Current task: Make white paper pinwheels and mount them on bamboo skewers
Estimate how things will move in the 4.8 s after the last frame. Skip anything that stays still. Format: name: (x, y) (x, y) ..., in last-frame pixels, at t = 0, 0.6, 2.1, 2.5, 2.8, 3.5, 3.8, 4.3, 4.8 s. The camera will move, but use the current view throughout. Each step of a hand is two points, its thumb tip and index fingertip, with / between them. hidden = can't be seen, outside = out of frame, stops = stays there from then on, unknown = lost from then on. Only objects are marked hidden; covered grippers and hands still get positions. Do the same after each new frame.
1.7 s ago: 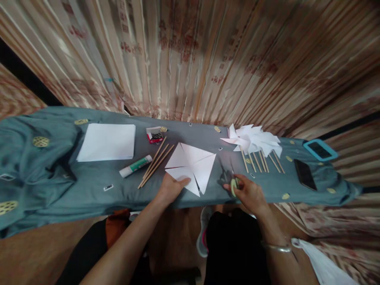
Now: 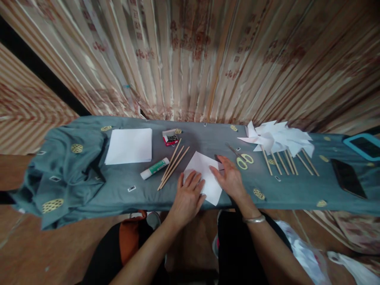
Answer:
green and white glue stick: (156, 168) (156, 168) (221, 169) (225, 164) (226, 161) (216, 161) (215, 161) (213, 160) (212, 160)
white glue stick cap: (145, 174) (145, 174) (203, 177) (195, 174) hidden hidden hidden hidden hidden
left hand: (205, 195)/(206, 182) (201, 190)/(204, 179) (210, 178)/(211, 171) (198, 174)/(206, 168) (206, 178)/(208, 170) (208, 182)/(209, 177) stops
right hand: (212, 167)/(216, 156) (216, 156)/(217, 146) (228, 166)/(225, 165) (232, 158)/(228, 161) (230, 159)/(228, 156) (214, 161)/(215, 160) (209, 164)/(212, 161) (207, 164)/(210, 165) (206, 165)/(209, 166)

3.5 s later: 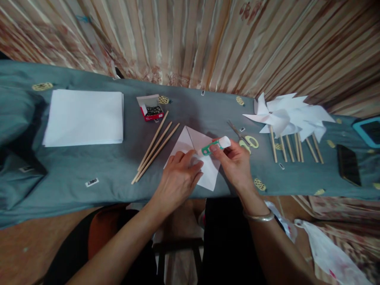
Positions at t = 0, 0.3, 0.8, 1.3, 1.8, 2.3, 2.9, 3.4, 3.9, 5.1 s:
green and white glue stick: (214, 146) (212, 146) (208, 144) (207, 145) (205, 145) (204, 147) (204, 150) (204, 153) (207, 152) (211, 149)
right hand: (211, 147)/(212, 145) (203, 150)/(207, 146) (200, 150)/(205, 151) (198, 151)/(203, 152) (197, 152)/(202, 153) (196, 154)/(201, 153) (197, 157)/(200, 153) (198, 159)/(199, 153) (200, 159)/(201, 153) (203, 155)/(205, 151)

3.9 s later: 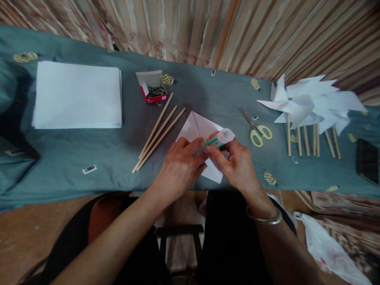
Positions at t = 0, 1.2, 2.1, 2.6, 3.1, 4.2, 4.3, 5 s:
green and white glue stick: (216, 140) (220, 137) (216, 136) (249, 132) (227, 151) (169, 145) (145, 138) (117, 138)
white glue stick cap: hidden hidden hidden hidden (191, 152) hidden hidden (96, 144)
left hand: (204, 163)/(209, 156) (204, 164)/(208, 157) (204, 164)/(209, 155) (204, 162)/(211, 150) (192, 162)/(199, 128) (168, 154)/(171, 138) (145, 148)/(148, 134) (194, 182)/(203, 168)
right hand: (208, 148)/(209, 142) (211, 144)/(213, 140) (206, 144)/(209, 139) (251, 128)/(243, 130) (231, 154)/(226, 145) (232, 156)/(227, 148) (240, 158)/(234, 149) (223, 183)/(215, 165)

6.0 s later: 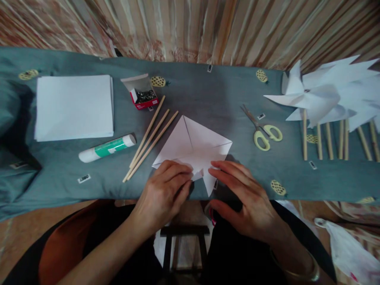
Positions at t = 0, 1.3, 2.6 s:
left hand: (190, 182)/(196, 180) (190, 168)/(190, 172) (189, 168)/(189, 172)
right hand: (211, 201)/(210, 173) (193, 194)/(195, 167) (188, 190)/(193, 161)

